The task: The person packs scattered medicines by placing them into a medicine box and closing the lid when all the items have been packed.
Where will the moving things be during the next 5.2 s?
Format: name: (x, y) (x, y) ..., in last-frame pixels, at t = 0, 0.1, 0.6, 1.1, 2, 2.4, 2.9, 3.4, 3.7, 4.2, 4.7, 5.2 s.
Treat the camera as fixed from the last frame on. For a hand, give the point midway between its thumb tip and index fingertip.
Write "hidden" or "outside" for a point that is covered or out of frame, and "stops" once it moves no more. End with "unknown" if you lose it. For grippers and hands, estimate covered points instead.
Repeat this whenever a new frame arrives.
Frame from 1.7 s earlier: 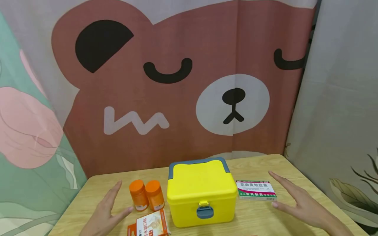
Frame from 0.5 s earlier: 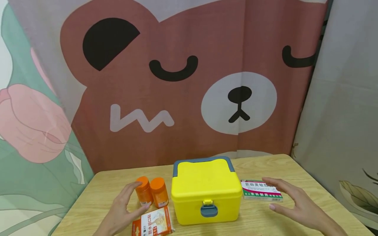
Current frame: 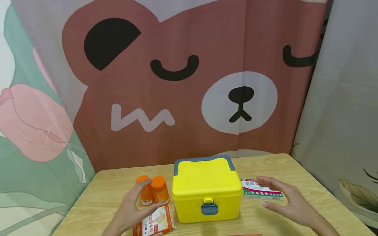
left hand: (158, 192) (160, 191) (170, 190) (173, 190) (177, 190) (178, 188) (179, 188) (179, 188) (180, 188) (179, 188) (179, 188) (179, 185)
right hand: (261, 190) (259, 189) (251, 188) (248, 187) (241, 186) (239, 185) (239, 186) (239, 186) (239, 186) (239, 185) (238, 185) (239, 182)

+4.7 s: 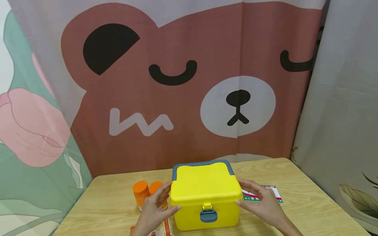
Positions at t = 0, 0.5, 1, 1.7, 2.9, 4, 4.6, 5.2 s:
left hand: (177, 193) (177, 190) (176, 187) (176, 183) (176, 178) (175, 172) (175, 169) (175, 166)
right hand: (238, 190) (238, 187) (239, 183) (240, 180) (240, 175) (239, 170) (238, 167) (238, 163)

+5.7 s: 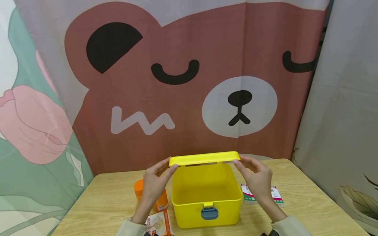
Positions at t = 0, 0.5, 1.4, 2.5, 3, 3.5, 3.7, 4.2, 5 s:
yellow plastic medicine box: (206, 191) (206, 190) (206, 188) (206, 186) (205, 185) stops
left hand: (175, 162) (175, 160) (174, 157) (174, 151) stops
right hand: (239, 160) (239, 157) (238, 153) (236, 148) (235, 147) (235, 148) (235, 149) (234, 149) (230, 153)

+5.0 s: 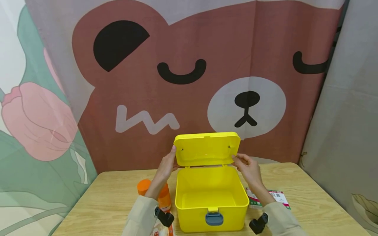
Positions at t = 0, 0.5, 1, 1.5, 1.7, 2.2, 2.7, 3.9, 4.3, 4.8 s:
left hand: (179, 150) (180, 149) (184, 157) (181, 159) (180, 160) (180, 162) stops
right hand: (235, 155) (234, 158) (234, 159) (234, 160) (234, 159) (234, 161) (233, 162) (233, 164) stops

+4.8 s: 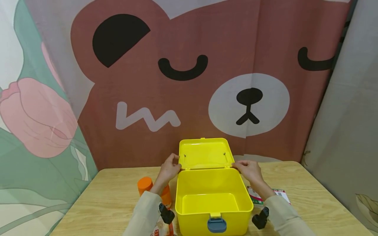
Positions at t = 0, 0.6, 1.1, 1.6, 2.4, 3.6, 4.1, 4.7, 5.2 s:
left hand: (182, 162) (182, 164) (182, 164) (182, 164) (183, 166) (181, 164) (175, 166) (179, 185) (181, 191)
right hand: (235, 165) (235, 166) (235, 167) (236, 167) (236, 168) (241, 164) (255, 164) (271, 179) (277, 192)

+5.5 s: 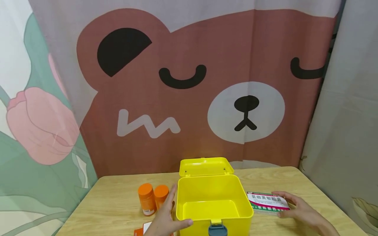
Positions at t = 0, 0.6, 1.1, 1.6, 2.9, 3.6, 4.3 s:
white, green and magenta medicine carton: (268, 202) (270, 202) (268, 203) (268, 204) (268, 183) (253, 178) (235, 180)
right hand: (277, 202) (277, 205) (279, 207) (281, 209) (285, 190) (270, 183) (249, 183)

